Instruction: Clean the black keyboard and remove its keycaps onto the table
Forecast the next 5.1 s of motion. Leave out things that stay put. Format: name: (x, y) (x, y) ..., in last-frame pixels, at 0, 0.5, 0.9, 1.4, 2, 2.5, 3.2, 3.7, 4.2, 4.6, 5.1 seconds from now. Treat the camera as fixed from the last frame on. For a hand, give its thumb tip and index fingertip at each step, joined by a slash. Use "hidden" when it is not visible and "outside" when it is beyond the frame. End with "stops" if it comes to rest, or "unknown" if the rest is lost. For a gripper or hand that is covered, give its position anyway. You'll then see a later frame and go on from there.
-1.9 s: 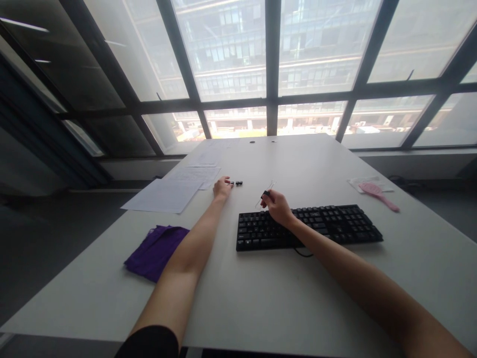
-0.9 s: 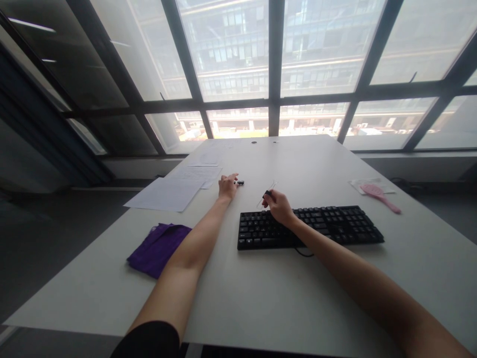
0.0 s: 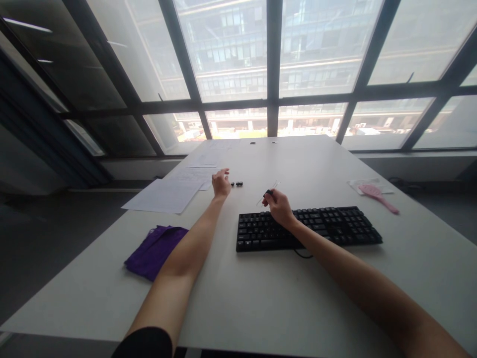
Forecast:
wire keycap puller with black handle: (269, 193) (268, 197) (266, 199) (261, 207) stops
left hand: (227, 178)/(231, 170) (253, 204)/(263, 201) (254, 213)/(265, 210) (261, 216)/(263, 216) (262, 215)/(264, 213) (252, 218)/(258, 215) (252, 221)/(258, 216) (253, 221)/(258, 216) (253, 222)/(259, 216) (253, 223)/(259, 216) (257, 219)/(261, 216)
right hand: (266, 194)/(266, 201) (265, 199)/(266, 204) (264, 202)/(266, 208) (262, 210)/(263, 216) stops

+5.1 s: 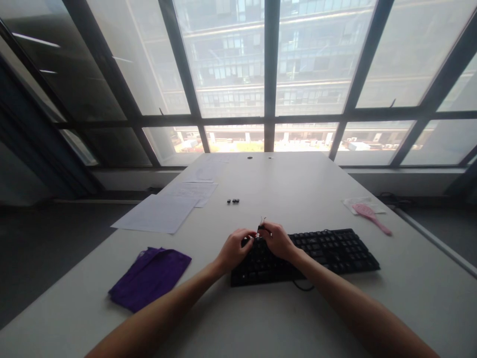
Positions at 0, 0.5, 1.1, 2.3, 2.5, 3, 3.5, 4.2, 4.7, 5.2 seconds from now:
wire keycap puller with black handle: (261, 229) (260, 223) (262, 220) (267, 216) (266, 216) (266, 216) (269, 214) (265, 219) (260, 226) (269, 219)
black keycap: hidden (255, 233) (255, 229) (241, 201) stops
left hand: (254, 241)/(259, 238) (257, 233)/(260, 235) (255, 232)/(258, 227) (243, 203)/(244, 201) (242, 202)/(243, 199) (242, 202)/(243, 199) (242, 199)/(246, 196) (253, 230)/(261, 232) (262, 235)/(261, 235) (263, 232)/(264, 230)
right hand: (261, 231)/(260, 237) (259, 225)/(259, 232) (261, 221)/(259, 226) (264, 218)/(264, 224) (263, 218)/(263, 224) (263, 218)/(263, 224) (266, 216)/(266, 221) (263, 223)/(262, 227) (261, 229)/(260, 234) (267, 220)/(267, 225)

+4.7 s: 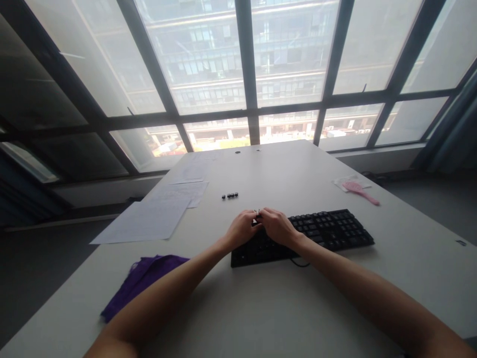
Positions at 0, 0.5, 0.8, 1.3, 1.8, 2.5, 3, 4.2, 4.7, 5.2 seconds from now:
wire keycap puller with black handle: (259, 215) (268, 207) (268, 204) (274, 201) (272, 201) (271, 202) (271, 202) (277, 198) (276, 201) (273, 206)
black keycap: hidden (262, 220) (260, 216) (259, 210) (242, 194) stops
left hand: (262, 224)/(261, 225) (263, 221)/(264, 219) (260, 219)/(263, 211) (259, 211)/(260, 209) (243, 195)/(244, 194) (240, 194)/(241, 189) (240, 195)/(241, 189) (262, 199)/(265, 200) (258, 217)/(263, 217) (262, 222)/(268, 220)
right hand: (261, 218)/(260, 224) (266, 208)/(266, 213) (266, 207)/(265, 211) (271, 201)/(270, 206) (269, 203)/(269, 208) (269, 204)/(269, 209) (268, 204)/(268, 209) (274, 199)/(273, 202) (275, 203)/(275, 206) (271, 209)/(271, 212)

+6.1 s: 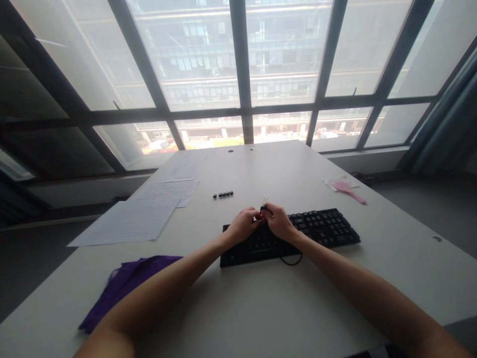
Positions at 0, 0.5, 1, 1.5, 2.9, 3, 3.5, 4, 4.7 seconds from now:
wire keycap puller with black handle: (264, 209) (269, 204) stops
black keycap: hidden (261, 219) (262, 215) (265, 216) (237, 193) stops
left hand: (261, 221)/(263, 222) (262, 220)/(264, 216) (259, 218)/(266, 214) (260, 218)/(267, 215) (237, 193)/(239, 189) (237, 194)/(238, 189) (237, 193)/(238, 189) (235, 194)/(234, 186) (232, 194)/(233, 184)
right hand: (263, 211)/(262, 217) (266, 206)/(266, 211) (267, 204)/(267, 209) stops

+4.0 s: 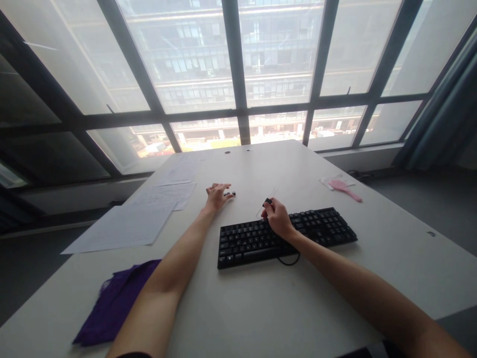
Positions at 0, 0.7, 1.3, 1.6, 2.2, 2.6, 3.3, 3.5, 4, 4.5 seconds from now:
left hand: (232, 195)/(232, 187) (230, 195)/(230, 186) (233, 195)/(235, 185) (239, 191)/(242, 187) (258, 210)/(263, 212) (256, 219)/(263, 219) (264, 224)/(267, 222) (267, 223)/(267, 221) (265, 217)/(267, 215) (266, 219)/(269, 215)

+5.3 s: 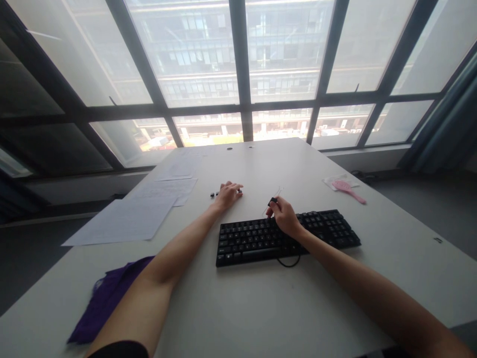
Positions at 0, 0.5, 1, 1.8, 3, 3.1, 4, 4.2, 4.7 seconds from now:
wire keycap puller with black handle: (274, 201) (273, 201) (272, 201) (274, 200) (268, 210) (268, 211) (277, 202) (279, 200) (281, 199)
black keycap: hidden hidden hidden hidden hidden hidden (268, 215) (270, 215) (251, 193)
left hand: (241, 194)/(244, 189) (241, 193)/(244, 185) (240, 192)/(242, 183) (240, 191)/(241, 183) (263, 218)/(269, 219) (266, 221)/(270, 221) (269, 217)/(271, 210) (270, 218)/(275, 213) (253, 197)/(255, 193)
right hand: (271, 202)/(271, 208) (270, 202)/(271, 209) (270, 203)/(271, 210) (271, 202)/(272, 208) (270, 212)/(270, 217) (270, 214)/(270, 219) (275, 204)/(275, 208) (276, 202)/(276, 206) (277, 199)/(278, 204)

